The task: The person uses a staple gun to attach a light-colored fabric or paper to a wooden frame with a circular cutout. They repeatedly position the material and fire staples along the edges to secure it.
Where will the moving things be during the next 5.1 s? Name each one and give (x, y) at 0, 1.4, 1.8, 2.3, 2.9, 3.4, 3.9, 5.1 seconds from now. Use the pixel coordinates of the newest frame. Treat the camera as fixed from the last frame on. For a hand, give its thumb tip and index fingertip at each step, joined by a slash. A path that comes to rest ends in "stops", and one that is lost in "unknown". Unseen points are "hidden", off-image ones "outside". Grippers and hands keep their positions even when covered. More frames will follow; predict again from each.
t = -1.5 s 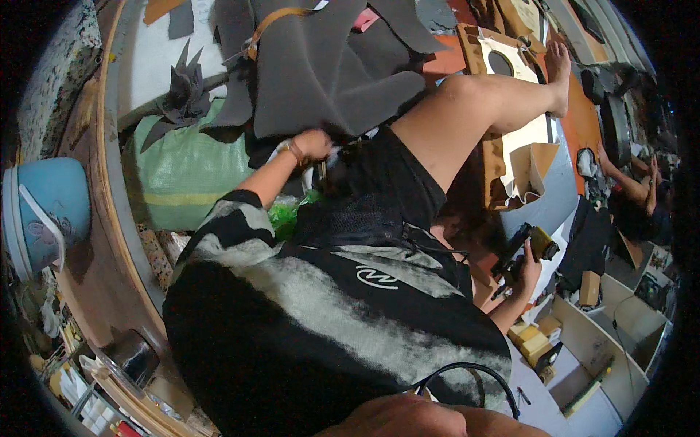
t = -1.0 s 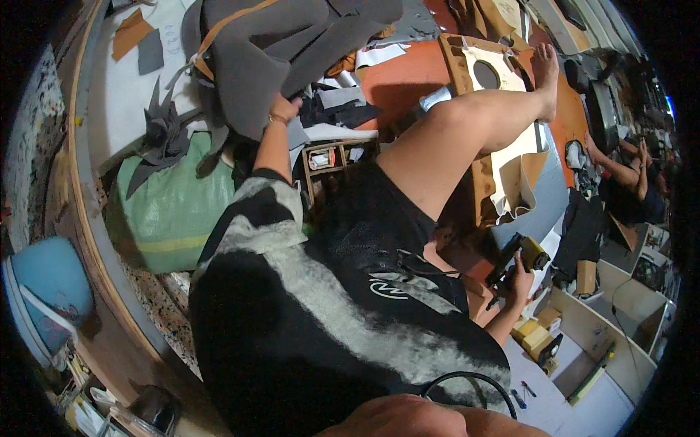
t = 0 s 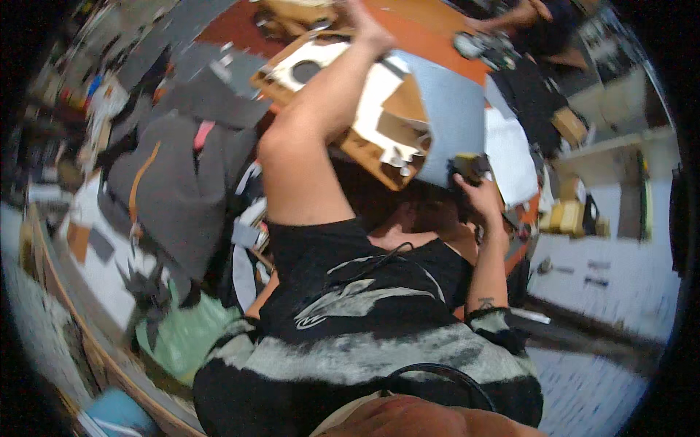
yellow and black pneumatic staple gun: (468, 173) (447, 163) (455, 169) (463, 167) (492, 187) (505, 177) (521, 177) (468, 195)
left hand: outside/(346, 0) outside/(360, 6) (390, 1)/(393, 10) (241, 206)/(247, 213) (490, 204)/(469, 224) (494, 212)/(484, 203) (522, 170)/(517, 168) (477, 118)/(475, 114)
right hand: (455, 179)/(463, 176) (437, 175)/(443, 177) (442, 178)/(448, 176) (452, 173)/(461, 170) (507, 184)/(481, 175) (513, 176)/(489, 169) (531, 174)/(503, 165) (486, 177)/(459, 165)

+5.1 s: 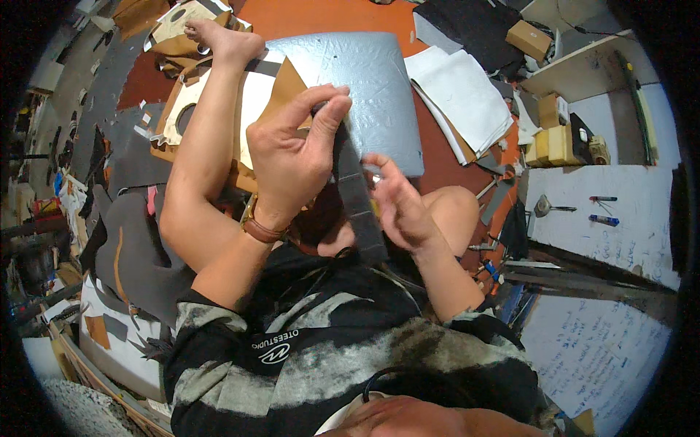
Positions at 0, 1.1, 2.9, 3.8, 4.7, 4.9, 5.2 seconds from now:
yellow and black pneumatic staple gun: (365, 208) (401, 152) (405, 152) (362, 150) (373, 134) (382, 130) (384, 139)
left hand: (336, 104)/(340, 95) (330, 141)/(305, 149) (340, 160)/(321, 151) (319, 154)/(312, 150) (277, 129)/(277, 132) (322, 149)/(306, 152) (328, 143)/(311, 147)
right hand: (388, 172)/(358, 160) (416, 170)/(395, 146) (388, 175)/(395, 161) (356, 177)/(369, 165) (368, 159)/(374, 147) (376, 153)/(379, 143) (377, 166)/(381, 153)

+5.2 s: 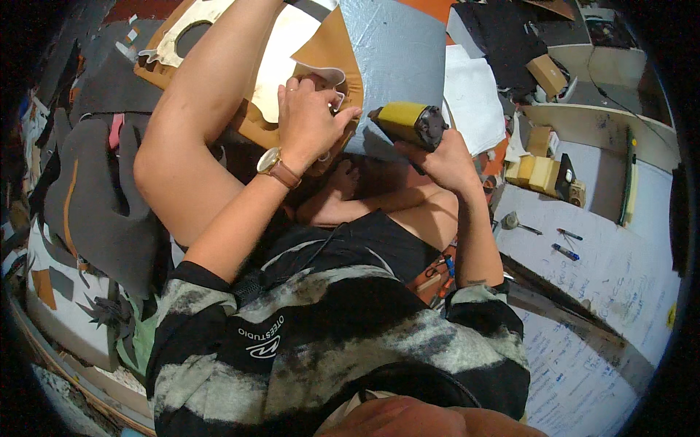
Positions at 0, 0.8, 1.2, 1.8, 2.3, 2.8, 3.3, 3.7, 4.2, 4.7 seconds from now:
yellow and black pneumatic staple gun: (411, 123) (388, 113) (391, 110) (416, 85) (416, 85) (416, 85) (444, 85) (440, 79) (441, 79) (435, 90)
wooden panel with round hole and tan leather cover: (268, 76) (268, 76) (268, 76) (268, 63) (315, 66) (322, 77) (316, 81) stops
left hand: (354, 109)/(332, 107) (343, 106)/(331, 105) (342, 100)/(330, 96) (325, 159)/(314, 117) (273, 158)/(270, 151) (382, 146)/(363, 116) (386, 109)/(379, 102) (373, 85)/(346, 84) (384, 83)/(357, 98) (366, 85)/(342, 94)
right hand: (401, 149)/(405, 136) (385, 136)/(402, 130) (385, 133)/(399, 124) (306, 86)/(329, 68) (315, 146)/(321, 147) (402, 119)/(429, 102) (443, 116)/(436, 108) (434, 108)/(433, 99) (428, 102)/(427, 101) (433, 121)/(430, 109)

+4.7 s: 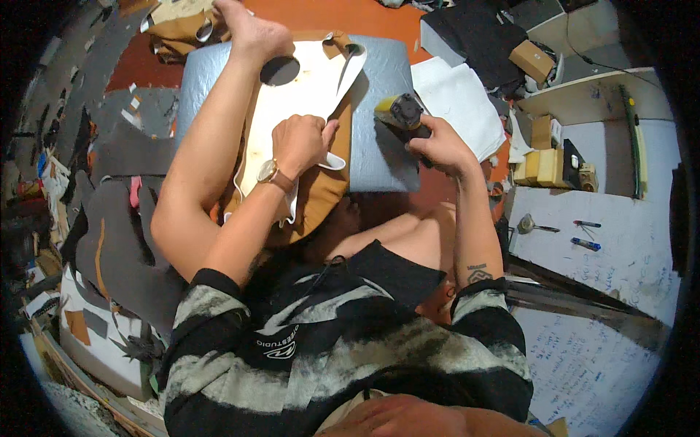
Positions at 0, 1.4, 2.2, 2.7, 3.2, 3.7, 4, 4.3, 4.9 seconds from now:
yellow and black pneumatic staple gun: (401, 115) (373, 135) (370, 183) (376, 213) (363, 209) (354, 218) (344, 228) (335, 229) (347, 221)
left hand: (337, 125)/(319, 138) (332, 167)/(314, 159) (327, 173)/(314, 166) (318, 182)/(308, 176) (318, 181)/(316, 165) (322, 183)/(322, 162) (320, 180)/(312, 166) (358, 162)/(326, 161) (337, 149)/(310, 163)
right hand: (408, 145)/(405, 133) (383, 163)/(380, 145) (368, 208)/(369, 189) (369, 236)/(367, 216) (355, 236)/(361, 219) (350, 244)/(355, 228) (342, 251)/(347, 233) (336, 250)/(336, 227) (345, 248)/(343, 224)

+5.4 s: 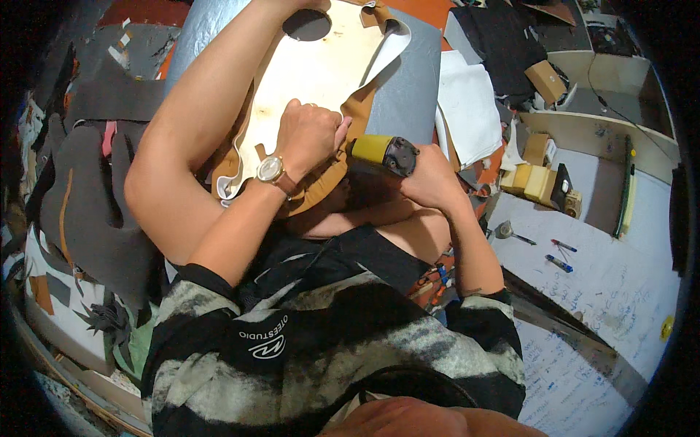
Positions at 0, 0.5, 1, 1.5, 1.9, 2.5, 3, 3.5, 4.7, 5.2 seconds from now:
yellow and black pneumatic staple gun: (385, 154) (390, 139) (399, 116) (410, 121) (411, 112) (420, 132) (423, 139) (412, 160) (360, 180) (424, 157)
wooden panel with round hole and tan leather cover: (304, 93) (304, 93) (304, 93) (305, 80) (300, 97) (296, 110) stops
left hand: (349, 122)/(328, 133) (348, 122)/(330, 134) (345, 121)/(329, 132) (337, 108)/(317, 110) (281, 147)/(268, 131) (354, 145)/(341, 129) (347, 139)/(333, 125) (346, 119)/(342, 98) (354, 117)/(361, 91) (350, 121)/(358, 92)
right hand: (393, 177)/(393, 164) (395, 161)/(401, 148) (394, 140)/(406, 132) (397, 145)/(406, 138) (395, 140)/(412, 139) (403, 148)/(408, 144) (404, 161)/(406, 152) (394, 184)/(397, 161) (344, 207)/(349, 189) (405, 180)/(411, 174)

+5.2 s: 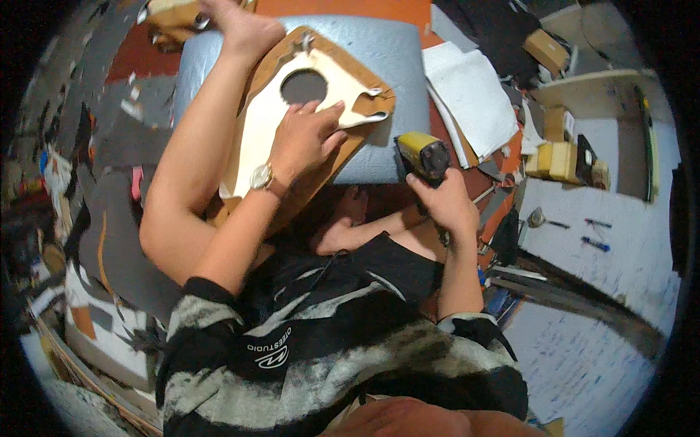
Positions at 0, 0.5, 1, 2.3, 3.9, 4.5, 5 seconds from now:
yellow and black pneumatic staple gun: (423, 156) (426, 150) (430, 149) (425, 108) (517, 217) hidden hidden
wooden panel with round hole and tan leather cover: (284, 127) (284, 127) (284, 127) (284, 127) (284, 127) (290, 125) (363, 158)
left hand: (343, 136)/(345, 106) (375, 123)/(362, 112) (375, 102)/(356, 102) (353, 110)/(362, 97) (362, 105)/(356, 95) (343, 151)/(326, 97) (349, 199)/(389, 177)
right hand: (407, 183)/(415, 176) (415, 167)/(419, 162) (416, 167)/(421, 162) (413, 133)/(419, 128) (503, 220)/(505, 215) (432, 234)/(434, 227) (451, 204)/(450, 196)

